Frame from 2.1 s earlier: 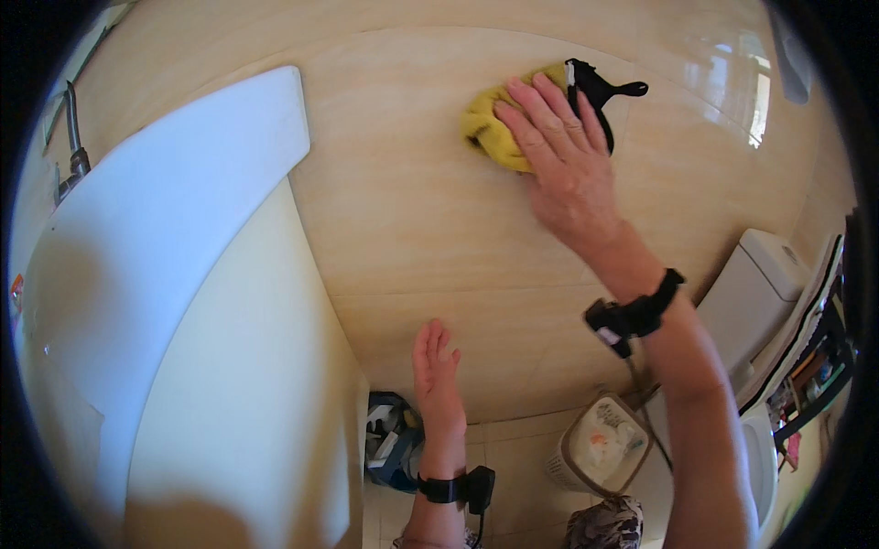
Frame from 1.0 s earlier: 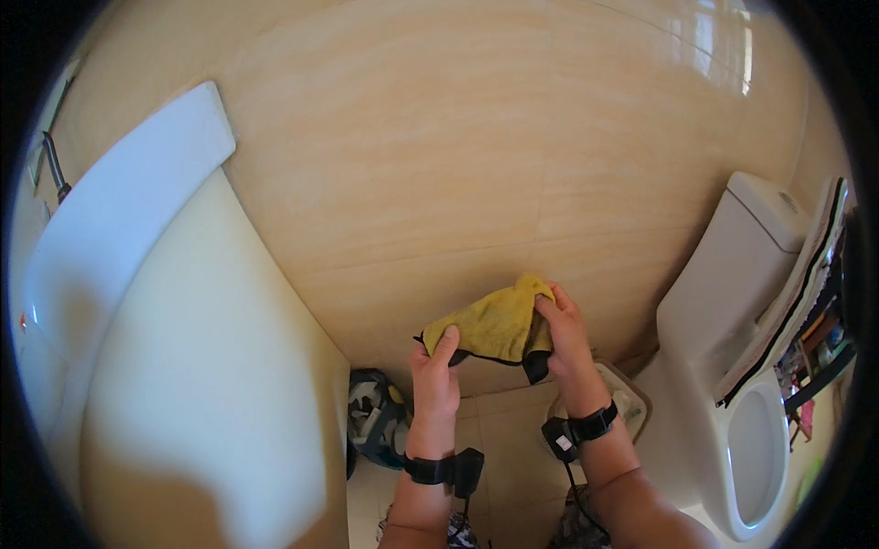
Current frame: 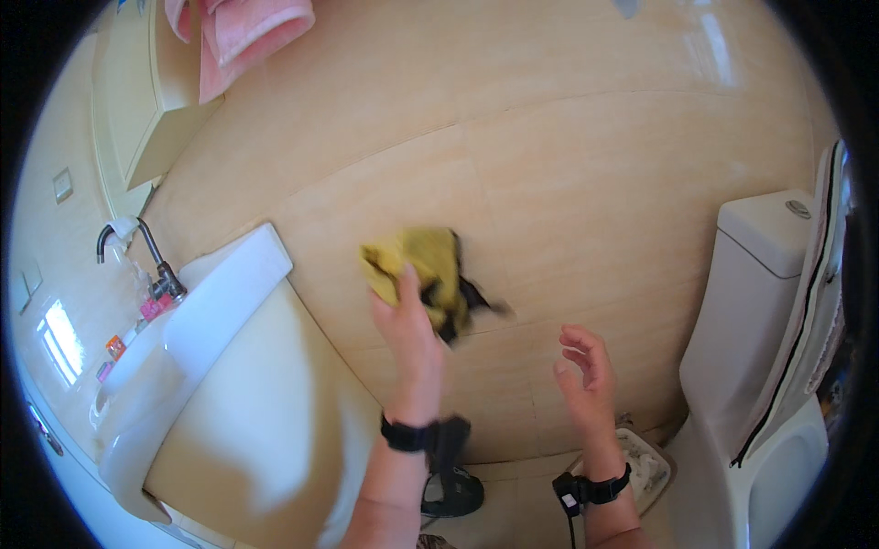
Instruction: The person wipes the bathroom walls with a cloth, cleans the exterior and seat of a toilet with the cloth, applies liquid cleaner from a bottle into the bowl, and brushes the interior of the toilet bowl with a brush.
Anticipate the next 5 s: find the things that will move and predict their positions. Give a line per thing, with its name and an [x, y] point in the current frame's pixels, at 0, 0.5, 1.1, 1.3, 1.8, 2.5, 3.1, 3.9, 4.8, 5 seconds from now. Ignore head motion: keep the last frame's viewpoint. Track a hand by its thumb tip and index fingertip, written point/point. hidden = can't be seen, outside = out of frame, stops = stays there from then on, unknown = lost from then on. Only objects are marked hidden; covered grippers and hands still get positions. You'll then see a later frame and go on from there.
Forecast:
yellow cloth with black trim: [419, 274] [491, 171] [582, 259] [577, 115] [635, 184] [589, 110] [617, 154] [292, 202] [277, 190] [323, 274]
left hand: [406, 260]/[396, 248] [528, 202]/[530, 155] [589, 297]/[619, 277] [602, 148]/[622, 112] [641, 228]/[667, 200] [608, 142]/[619, 101] [637, 184]/[654, 151] [308, 185]/[267, 178] [300, 175]/[259, 166] [342, 256]/[302, 237]
right hand: [557, 363]/[569, 330] [562, 359]/[575, 333] [611, 333]/[631, 307] [620, 338]/[639, 311] [610, 339]/[629, 310] [607, 340]/[630, 307] [604, 340]/[622, 308] [608, 342]/[624, 308] [515, 374]/[520, 336] [518, 373]/[520, 335]

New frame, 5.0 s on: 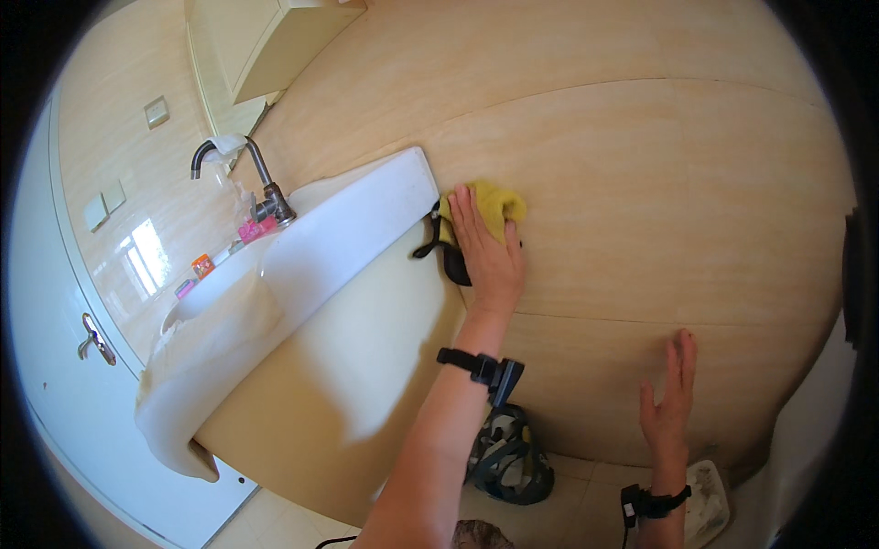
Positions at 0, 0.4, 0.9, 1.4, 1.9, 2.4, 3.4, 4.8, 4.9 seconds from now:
yellow cloth with black trim: [481, 220] [438, 117] [424, 87] [527, 343] [561, 381] [439, 187] [439, 188] [369, 261] [413, 215]
left hand: [506, 204]/[462, 174] [470, 112]/[420, 87] [452, 81]/[403, 67] [540, 345]/[523, 315] [543, 382]/[565, 372] [500, 388]/[492, 356] [364, 313]/[355, 272] [354, 320]/[351, 275] [355, 324]/[354, 278]
right hand: [653, 378]/[671, 337] [651, 378]/[666, 338] [654, 383]/[670, 340] [649, 386]/[669, 343] [555, 402]/[573, 361] [451, 187]/[451, 155] [441, 200]/[452, 190] [390, 260]/[400, 231] [418, 228]/[430, 208]

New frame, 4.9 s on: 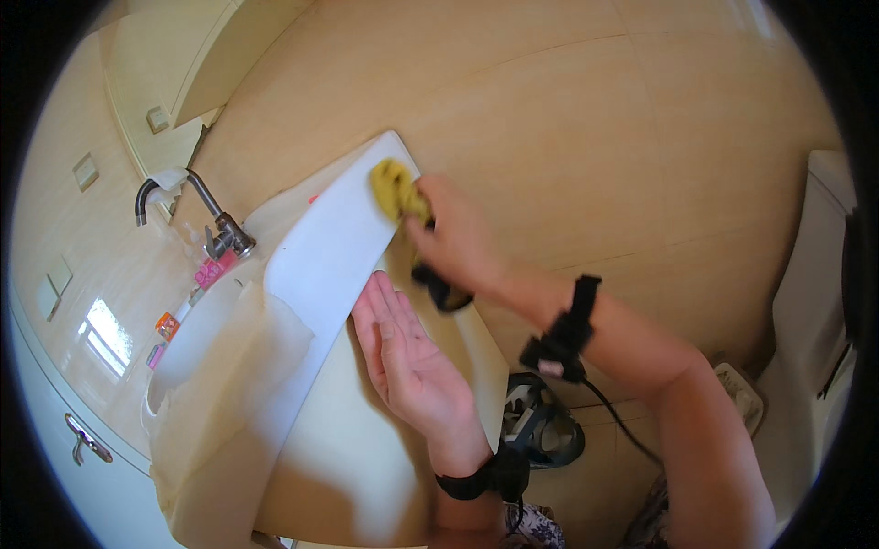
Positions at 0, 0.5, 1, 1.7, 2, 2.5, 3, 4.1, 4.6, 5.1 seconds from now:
yellow cloth with black trim: [400, 199] [478, 286] [599, 329] [453, 225] [479, 274] [494, 292] [498, 304] [555, 152] [621, 153] [660, 247]
left hand: [382, 322]/[358, 278] [418, 320]/[399, 292] [562, 320]/[562, 314] [464, 241]/[444, 208] [476, 286]/[456, 254] [489, 304]/[475, 272] [497, 316]/[481, 288] [563, 167]/[542, 120] [616, 161]/[617, 113] [657, 253]/[670, 224]
right hand: [408, 212]/[416, 188] [472, 291]/[461, 267] [613, 296]/[595, 294] [678, 290]/[688, 265] [663, 297]/[669, 273] [629, 323]/[635, 293] [620, 333]/[623, 305] [645, 316]/[649, 290] [690, 285]/[697, 263] [713, 268]/[717, 252]

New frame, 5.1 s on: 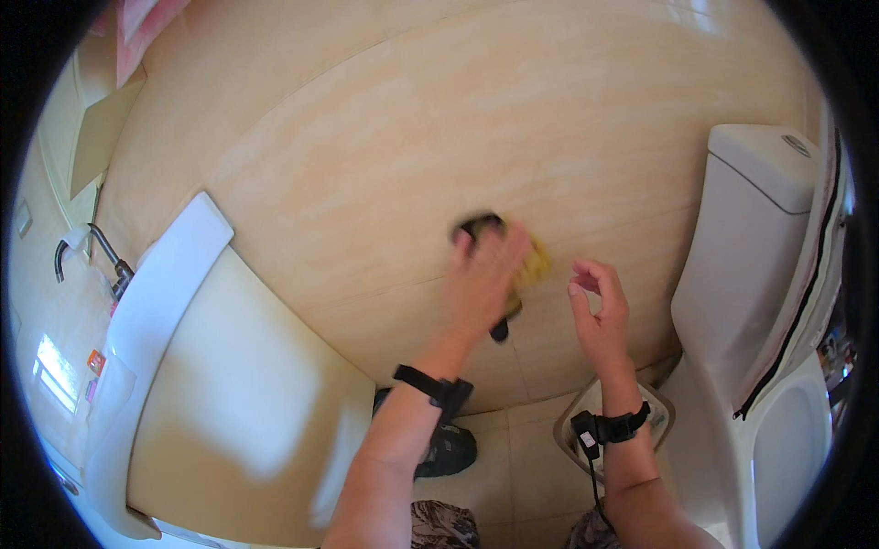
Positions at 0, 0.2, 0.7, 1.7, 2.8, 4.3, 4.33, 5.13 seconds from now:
yellow cloth with black trim: [505, 261] [499, 251] [482, 227] [652, 144] [644, 223] [412, 326] [414, 326] [639, 297]
left hand: [503, 267]/[518, 234] [485, 126]/[473, 83] [471, 229]/[490, 181] [616, 155]/[637, 115] [644, 233]/[673, 207] [410, 341]/[417, 309] [415, 339]/[419, 308] [574, 388]/[571, 375]
right hand: [575, 282]/[581, 262] [580, 282]/[586, 265] [620, 267]/[622, 257] [633, 264]/[630, 255] [675, 274]/[668, 273] [627, 271]/[621, 272] [617, 272]/[613, 272] [643, 293]/[649, 271]

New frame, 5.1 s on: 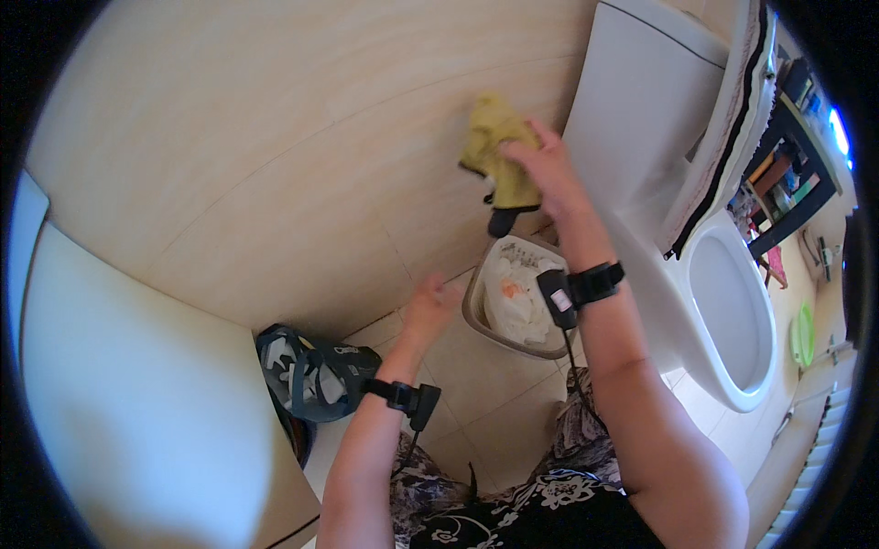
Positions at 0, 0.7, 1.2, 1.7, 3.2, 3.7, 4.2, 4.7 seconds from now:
yellow cloth with black trim: [499, 154] [506, 156] [385, 282] [496, 233] [255, 285] [277, 316] [294, 289] [371, 180]
left hand: [451, 282]/[441, 269] [509, 336]/[505, 329] [362, 280]/[358, 274] [364, 274]/[359, 267] [256, 326]/[264, 319] [271, 331]/[280, 321] [272, 316]/[275, 307] [279, 275]/[282, 271]
right hand: [502, 146]/[503, 125] [506, 138]/[519, 128] [383, 274]/[391, 258] [515, 210]/[523, 211] [269, 283]/[255, 276] [289, 309]/[282, 303] [309, 280]/[301, 278] [384, 183]/[385, 161]

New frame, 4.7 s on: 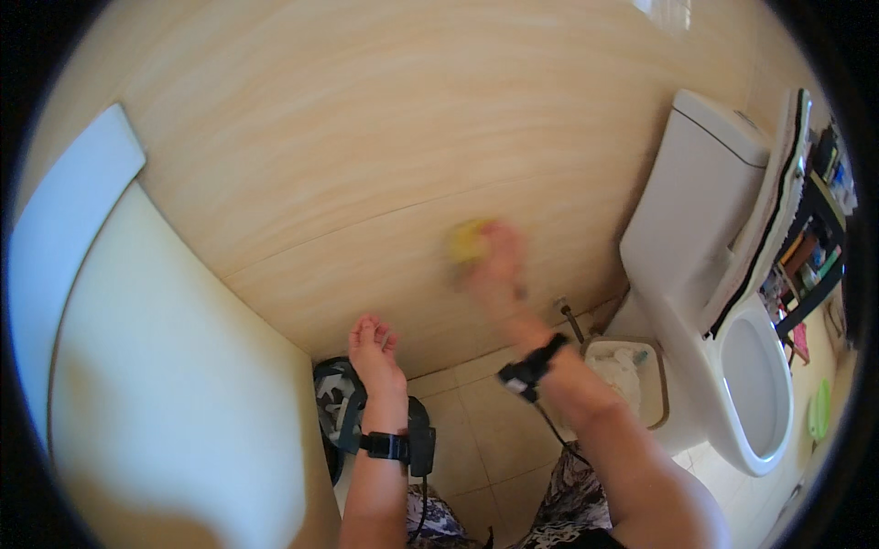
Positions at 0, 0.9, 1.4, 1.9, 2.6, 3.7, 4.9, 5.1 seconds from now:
yellow cloth with black trim: [471, 247] [449, 360] [443, 359] [522, 140] [519, 211] [512, 329] [675, 372] [705, 459]
left hand: [363, 317]/[364, 313] [398, 327]/[399, 325] [365, 317]/[367, 313] [378, 313]/[380, 308] [457, 301]/[460, 299] [510, 338]/[504, 333] [665, 481]/[654, 464] [673, 501]/[663, 483]
right hand: [481, 251]/[487, 232] [469, 357]/[474, 354] [459, 353]/[461, 349] [501, 165]/[526, 142] [537, 217]/[546, 199] [518, 332]/[506, 313] [684, 394]/[694, 369] [710, 471]/[720, 442]

